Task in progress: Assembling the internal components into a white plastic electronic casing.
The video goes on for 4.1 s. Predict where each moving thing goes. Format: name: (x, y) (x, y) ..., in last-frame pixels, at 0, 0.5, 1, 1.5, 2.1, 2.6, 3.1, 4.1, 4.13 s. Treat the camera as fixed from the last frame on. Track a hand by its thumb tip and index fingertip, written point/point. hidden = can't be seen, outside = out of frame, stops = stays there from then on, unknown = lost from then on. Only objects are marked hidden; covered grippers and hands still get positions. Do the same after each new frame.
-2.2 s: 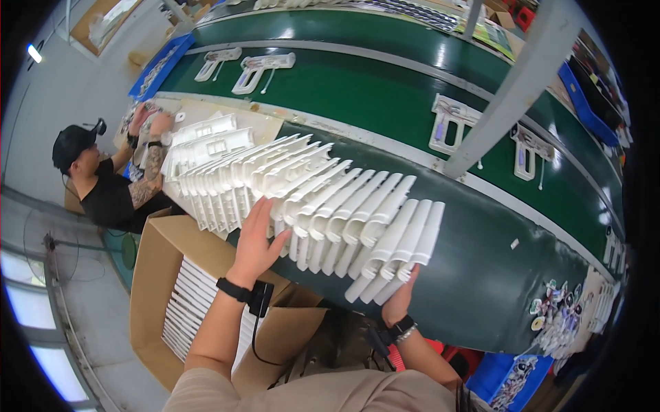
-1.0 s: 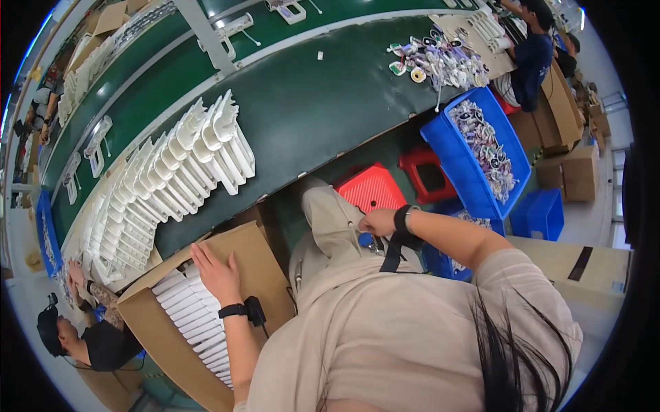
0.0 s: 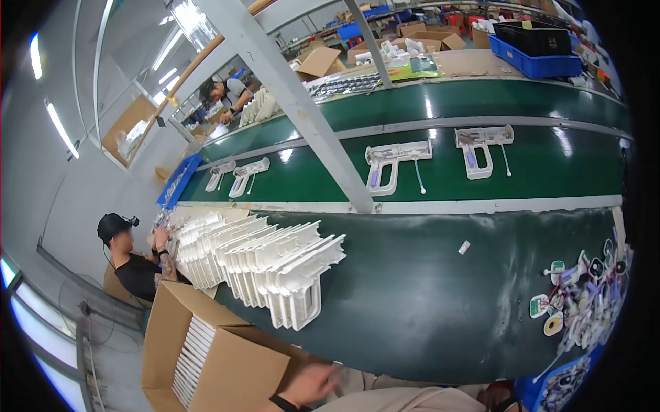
left hand: (334, 380)/(334, 369) (355, 377)/(349, 374) outside outside (352, 359)/(351, 355) (377, 338)/(372, 321) (372, 343)/(368, 326) (363, 346)/(359, 334) (363, 345)/(359, 333)
right hand: (496, 403)/(500, 398) (472, 386)/(477, 381) (459, 388)/(463, 375) (458, 387)/(461, 383) (467, 398)/(467, 397) (503, 392)/(502, 390) (496, 376)/(494, 378) (484, 394)/(481, 396) (482, 397)/(478, 399)

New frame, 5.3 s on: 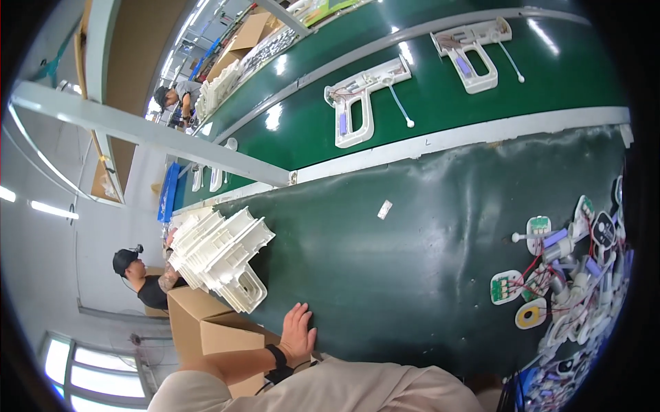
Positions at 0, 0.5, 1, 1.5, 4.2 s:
white plastic casing half: (242, 252) (242, 252) (248, 252) (248, 244) (354, 271)
left hand: (314, 332)/(310, 314) (318, 326)/(313, 311) (232, 254)/(227, 250) (228, 237)/(224, 230) unknown
right hand: (451, 393)/(448, 396) (479, 373)/(477, 377) (469, 394)/(478, 388) outside/(451, 402) unknown

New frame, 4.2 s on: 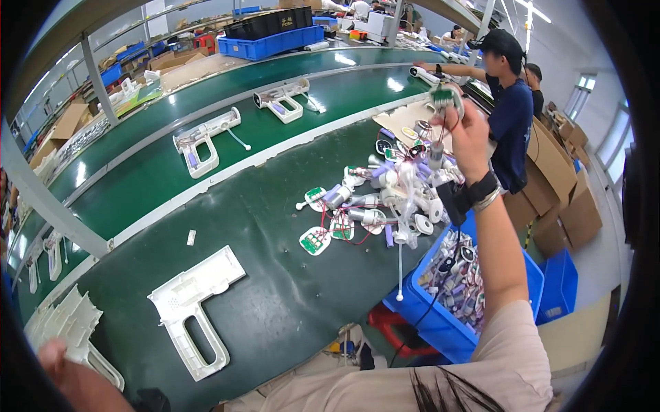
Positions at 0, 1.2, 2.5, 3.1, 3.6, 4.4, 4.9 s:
wired motor, battery and circuit board assembly: (437, 149) (201, 361) (198, 305) (191, 298) (192, 302) (194, 300) (192, 307)
right hand: (445, 107)/(439, 100) (183, 300)/(174, 271) (215, 308)/(211, 298) (203, 307)/(205, 288) (208, 308)/(208, 294) (205, 305)/(207, 291) (209, 317)/(198, 297)

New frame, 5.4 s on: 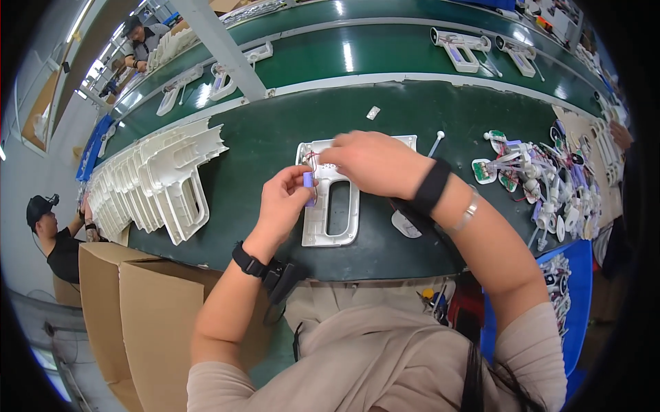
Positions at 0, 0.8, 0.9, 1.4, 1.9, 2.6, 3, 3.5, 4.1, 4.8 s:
white plastic casing half: (334, 177) (351, 196) (350, 197) (341, 199) (338, 201) (339, 195) (340, 199) (344, 149) stops
wired motor, battery and circuit board assembly: (328, 168) (327, 182) (327, 183) (314, 180) (312, 183) (313, 186) (311, 189) (329, 172) (408, 170) (400, 175)
left hand: (313, 190)/(311, 171) (342, 220)/(332, 211) (346, 221)/(337, 209) (315, 224)/(312, 211) (313, 228)/(313, 213) (315, 231)/(316, 221) (316, 235)/(314, 212) (301, 213)/(303, 196) (396, 173)/(408, 167) (385, 182)/(386, 175)
right hand: (349, 173)/(334, 165) (341, 188)/(339, 190) (339, 190)/(337, 192) (330, 187)/(332, 188) (329, 189)/(329, 189) (326, 197)/(325, 198) (331, 200)/(330, 199) (347, 180)/(341, 170) (409, 243)/(413, 230) (425, 159)/(428, 154)

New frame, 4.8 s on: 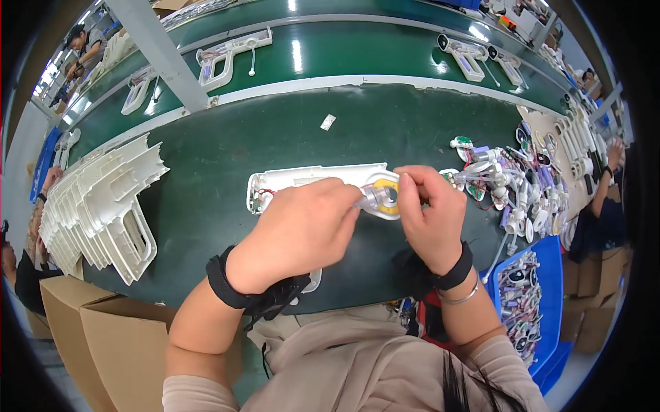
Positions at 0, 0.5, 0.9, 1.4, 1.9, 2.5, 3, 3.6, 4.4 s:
white plastic casing half: (299, 176) (299, 176) (315, 203) (324, 205) (318, 217) (305, 204) (306, 195) (306, 200) (316, 220)
wired motor, battery and circuit board assembly: (365, 198) (373, 193) (327, 199) (337, 210) (325, 202) (374, 201) (367, 208) (371, 209) (325, 207)
left hand: (349, 211)/(350, 201) (361, 209)/(360, 202) (297, 216)/(290, 164) (298, 230)/(288, 179) (304, 219)/(295, 185) (363, 223)/(364, 208) (354, 214)/(360, 208) (352, 214)/(357, 209) (295, 226)/(289, 215)
right hand: (395, 179)/(397, 172) (382, 201)/(380, 173) (391, 163)/(406, 164) (389, 180)/(408, 179) (380, 195)/(394, 176) (399, 190)/(390, 182) (395, 211)/(381, 205) (386, 243)/(374, 224) (355, 226)/(357, 216)

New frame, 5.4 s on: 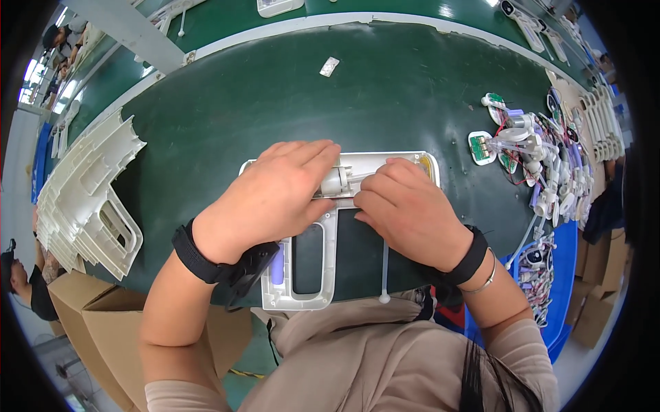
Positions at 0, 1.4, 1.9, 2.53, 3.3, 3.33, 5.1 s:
white plastic casing half: (332, 204) (338, 208) (343, 208) (328, 160) outside outside outside
wired motor, battery and circuit board assembly: (338, 181) (350, 181) (358, 179) (331, 137) outside outside outside
left hand: (321, 204)/(337, 151) (324, 203)/(341, 158) (334, 203)/(352, 154) (333, 162)/(333, 123) (376, 11)/outside outside (288, 173)/(289, 129)
right hand: (367, 221)/(367, 209) (375, 217)/(370, 206) (378, 217)/(370, 207) (370, 160)/(362, 155) (360, 152)/(363, 141) (358, 151)/(362, 142) (566, 141)/(564, 127)

